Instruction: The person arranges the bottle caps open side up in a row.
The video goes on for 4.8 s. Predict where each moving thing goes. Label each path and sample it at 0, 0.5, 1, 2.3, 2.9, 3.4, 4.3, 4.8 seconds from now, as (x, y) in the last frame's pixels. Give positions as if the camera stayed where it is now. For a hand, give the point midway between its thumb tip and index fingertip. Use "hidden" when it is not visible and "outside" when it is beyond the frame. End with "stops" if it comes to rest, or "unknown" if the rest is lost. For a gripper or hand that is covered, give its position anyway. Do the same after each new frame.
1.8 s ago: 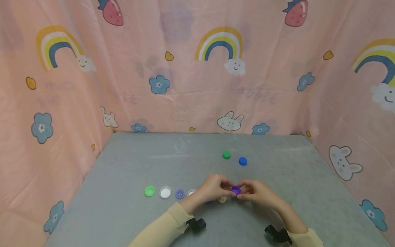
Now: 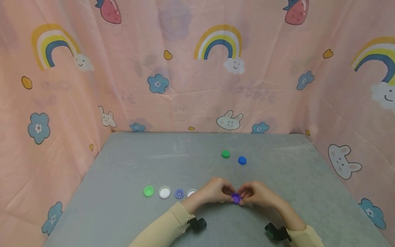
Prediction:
dark green bottle cap: (226, 154) (226, 154) (226, 154) (225, 154) (226, 155) (226, 153) (233, 166) (237, 173)
left hand: (239, 197) (238, 187) (234, 165) (228, 154) (228, 155) (230, 153) (238, 166) (241, 174)
right hand: (243, 198) (246, 190) (242, 165) (231, 153) (231, 153) (232, 151) (240, 164) (243, 171)

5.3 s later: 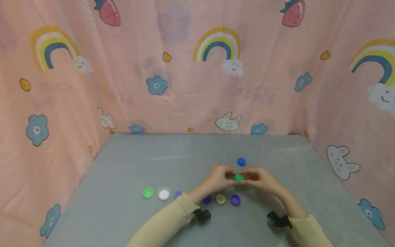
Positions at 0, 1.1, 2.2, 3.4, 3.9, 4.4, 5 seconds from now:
dark green bottle cap: (239, 178) (246, 179) (246, 181) (252, 193) (252, 199) stops
left hand: (243, 179) (250, 177) (250, 181) (255, 193) (254, 198) stops
right hand: (245, 178) (251, 178) (253, 181) (259, 195) (259, 199) stops

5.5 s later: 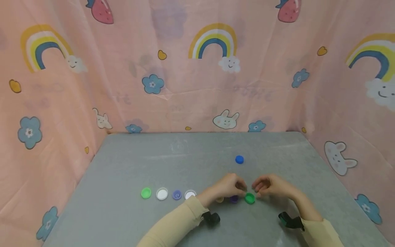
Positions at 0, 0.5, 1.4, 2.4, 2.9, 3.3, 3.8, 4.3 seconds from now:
bright blue bottle cap: (239, 159) (239, 159) (239, 160) (239, 159) (241, 161) (245, 168) (250, 176) (253, 179)
left hand: (251, 191) (247, 170) (241, 160) (241, 159) (245, 161) (248, 168) (253, 176) (258, 180)
right hand: (259, 190) (253, 161) (247, 158) (245, 159) (247, 162) (251, 169) (255, 176) (260, 179)

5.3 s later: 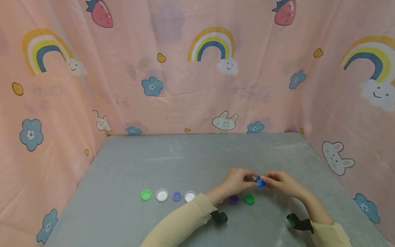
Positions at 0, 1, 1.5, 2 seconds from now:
bright blue bottle cap: (260, 183) (261, 183) (263, 188) (266, 194)
left hand: (263, 180) (264, 182) (266, 188) (268, 193)
right hand: (266, 180) (267, 184) (269, 190) (272, 195)

